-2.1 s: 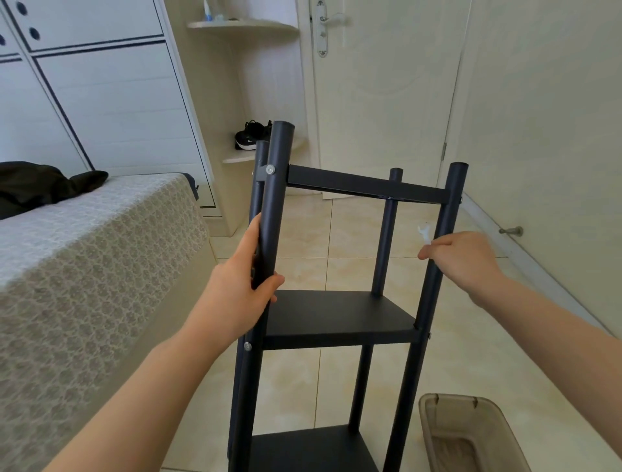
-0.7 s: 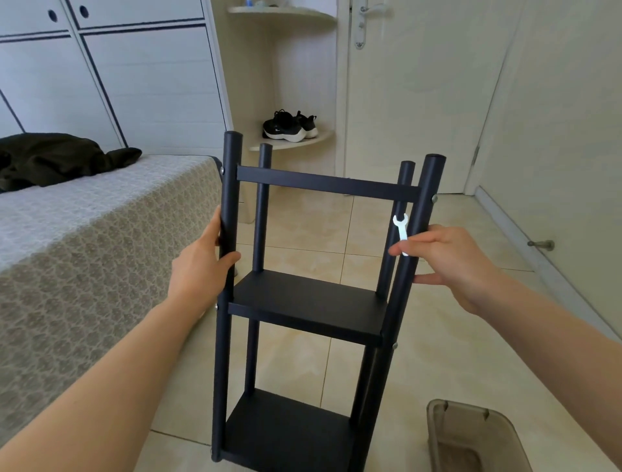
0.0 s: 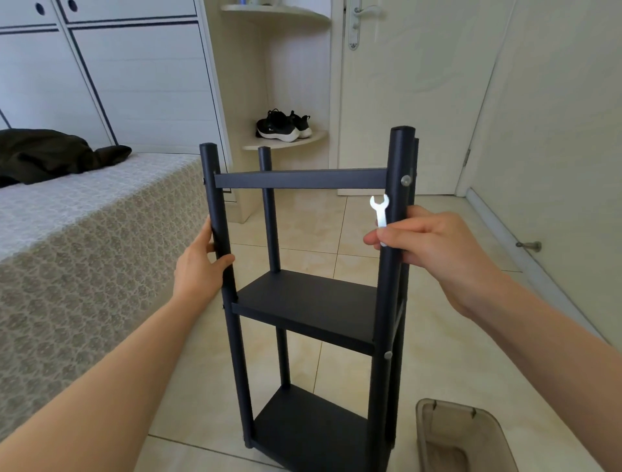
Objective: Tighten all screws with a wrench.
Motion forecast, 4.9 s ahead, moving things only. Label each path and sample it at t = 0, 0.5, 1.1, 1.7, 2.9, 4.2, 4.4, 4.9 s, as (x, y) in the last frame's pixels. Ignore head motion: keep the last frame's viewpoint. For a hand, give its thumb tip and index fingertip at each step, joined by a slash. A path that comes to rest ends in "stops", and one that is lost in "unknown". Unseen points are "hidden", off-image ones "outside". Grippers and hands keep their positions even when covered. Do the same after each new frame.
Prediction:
black three-tier shelf rack: (313, 309) (337, 316) (328, 313) (346, 314) (360, 319) (358, 324) (359, 324) (352, 323)
small silver wrench: (381, 218) (384, 214) (357, 208) (344, 194) (371, 179) (353, 182) (353, 177) (343, 179)
left hand: (229, 255)/(207, 210) (242, 256)/(225, 214) (240, 279)/(222, 235) (350, 274)/(347, 253) (337, 248)/(346, 242) (338, 267)/(331, 214) (338, 269)/(333, 216) (327, 273)/(324, 219)
right hand: (374, 232)/(364, 235) (376, 231)/(362, 235) (352, 224)/(336, 219) (340, 209)/(322, 201) (363, 193)/(347, 190) (349, 196)/(334, 201) (347, 189)/(335, 197) (338, 186)/(325, 204)

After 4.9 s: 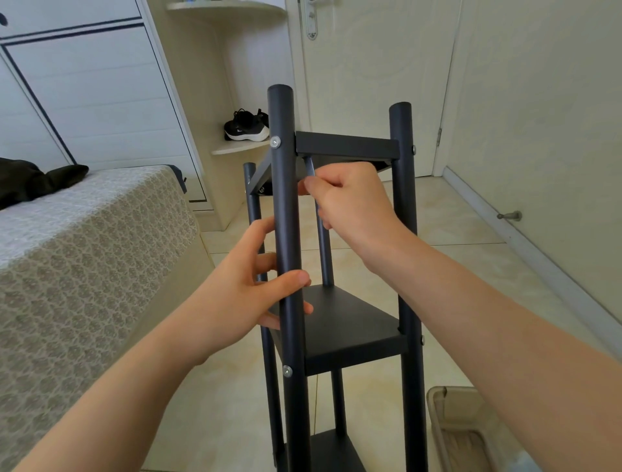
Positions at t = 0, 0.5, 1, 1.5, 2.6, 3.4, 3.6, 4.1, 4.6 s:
small silver wrench: (310, 169) (308, 170) (308, 166) (320, 178) (314, 169) (325, 184) (330, 180) (318, 173) (306, 171)
left hand: (306, 275)/(296, 216) (312, 280)/(300, 219) (311, 281)/(305, 222) (311, 277)/(306, 222) (315, 287)/(310, 226) (314, 281)/(306, 222) (313, 286)/(306, 225) (308, 291)/(303, 225) (304, 296)/(301, 232)
right hand: (307, 177)/(294, 199) (304, 173)/(302, 205) (304, 170)/(294, 186) (323, 189)/(310, 206) (312, 176)/(302, 193) (328, 194)/(321, 215) (334, 191)/(321, 209) (312, 179)/(324, 212) (299, 176)/(292, 197)

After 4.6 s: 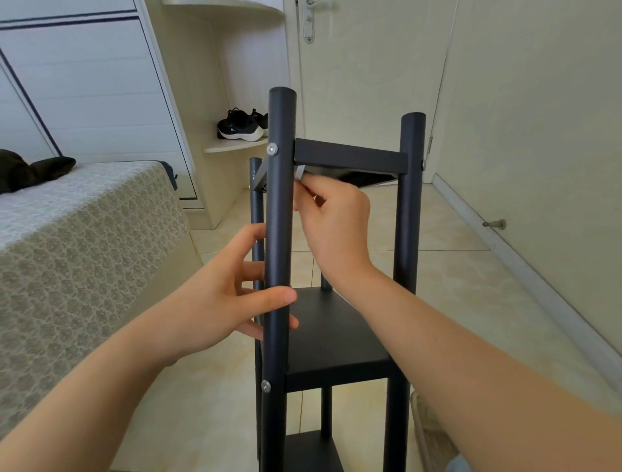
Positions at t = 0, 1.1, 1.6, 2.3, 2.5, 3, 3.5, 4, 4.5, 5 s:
black three-tier shelf rack: (326, 338) (314, 337) (313, 338) (318, 312) (312, 315) (309, 315) (311, 306) (313, 310) (308, 312) (313, 324)
small silver wrench: (299, 173) (384, 204) (385, 194) (366, 193) (353, 196) (323, 197) (306, 183) (320, 175) (320, 203) (308, 194)
left hand: (293, 296)/(292, 233) (279, 285)/(274, 232) (278, 288)/(276, 232) (265, 274)/(256, 216) (255, 266)/(233, 202) (240, 250)/(206, 195) (311, 268)/(309, 237) (311, 292)/(306, 261) (288, 293)/(287, 264) (301, 296)/(299, 263)
right hand: (292, 178)/(285, 198) (373, 220)/(361, 226) (373, 210)/(360, 211) (352, 210)/(340, 213) (343, 214)/(327, 216) (319, 219)/(300, 215) (298, 201)/(286, 195) (311, 192)/(293, 194) (313, 217)/(301, 222) (306, 207)/(298, 215)

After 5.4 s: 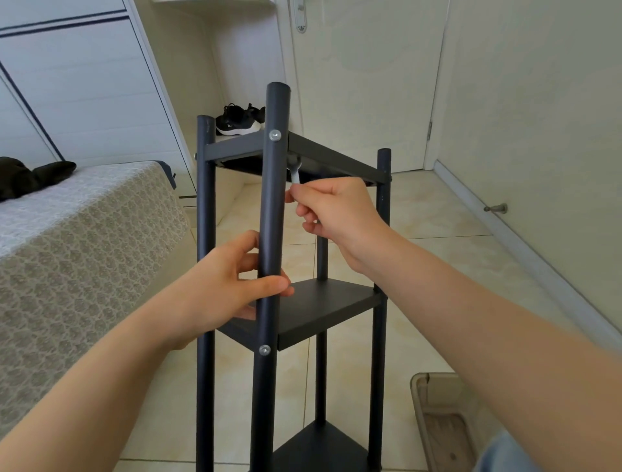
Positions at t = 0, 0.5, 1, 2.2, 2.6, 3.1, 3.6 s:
black three-tier shelf rack: (301, 311) (297, 307) (290, 305) (278, 310) (276, 311) stops
small silver wrench: (294, 175) (279, 166) (269, 165) (269, 175) (257, 172) (248, 169) (259, 173)
left hand: (288, 279)/(288, 248) (271, 282)/(275, 246) (264, 281)/(269, 248) (239, 295)/(247, 262) (239, 297)/(248, 260) (236, 298)/(247, 261) (242, 294)/(251, 258)
right hand: (293, 187)/(282, 199) (274, 174)/(267, 187) (268, 176)/(260, 197) (273, 197)/(267, 208) (257, 185)/(247, 201) (246, 177)/(247, 206) (258, 183)/(248, 202)

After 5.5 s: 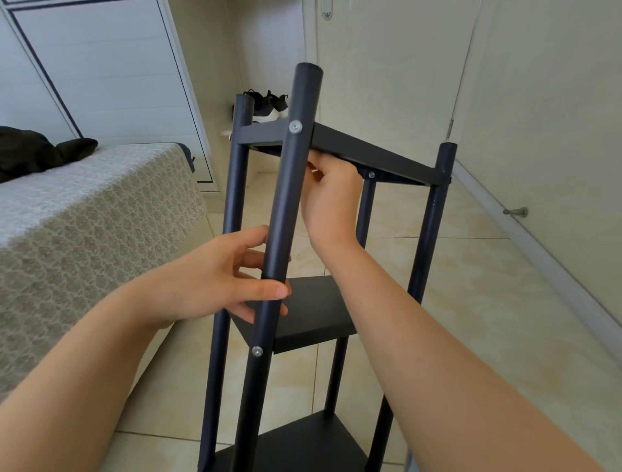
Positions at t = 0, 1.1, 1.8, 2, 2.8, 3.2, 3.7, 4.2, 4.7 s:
black three-tier shelf rack: (309, 309) (314, 306) (312, 297) (307, 293) (325, 285) (339, 292) (335, 296) (342, 299) (346, 294)
small silver wrench: hidden (414, 222) (418, 209) (414, 207) (405, 175) (408, 181) (387, 185) (356, 171) (345, 159)
left hand: (289, 290)/(303, 243) (274, 274)/(265, 255) (254, 254)/(247, 231) (241, 246)/(234, 225) (229, 258)/(218, 237) (240, 265)/(230, 242) (246, 265)/(219, 238) (338, 268)/(330, 240) (355, 257)/(349, 234)
right hand: (303, 157)/(288, 173) (407, 236)/(408, 239) (407, 222)/(402, 226) (404, 219)/(398, 223) (393, 187)/(383, 190) (395, 197)/(385, 204) (378, 200)/(361, 197) (347, 187)/(332, 182) (335, 178)/(320, 182)

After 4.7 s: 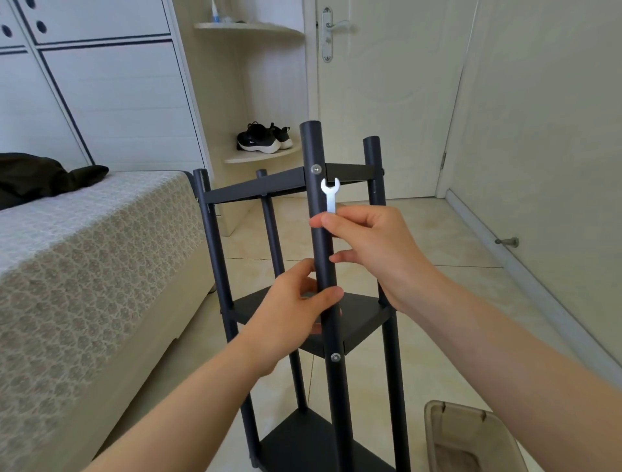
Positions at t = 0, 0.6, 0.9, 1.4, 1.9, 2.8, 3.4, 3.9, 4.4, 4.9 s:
black three-tier shelf rack: (330, 322) (327, 332) (324, 337) (321, 335) (321, 332) (320, 332) (318, 335) (327, 337) stops
small silver wrench: (330, 200) (345, 217) (344, 216) (318, 205) (321, 200) (319, 195) (307, 191) (326, 206) (332, 201) (322, 193)
left hand: (340, 287)/(336, 265) (331, 301)/(334, 280) (325, 306)/(329, 287) (310, 301)/(314, 278) (309, 299)/(313, 278) (307, 299)/(308, 252) (302, 303)/(304, 258) (310, 305)/(313, 257) stops
right hand: (322, 217)/(309, 219) (339, 227)/(326, 234) (337, 228)/(327, 239) (321, 219)/(307, 230) (319, 213)/(314, 231) (312, 202)/(303, 218) (301, 197)/(291, 209) (318, 218)/(321, 235) (323, 209)/(321, 234) (312, 205)/(303, 211)

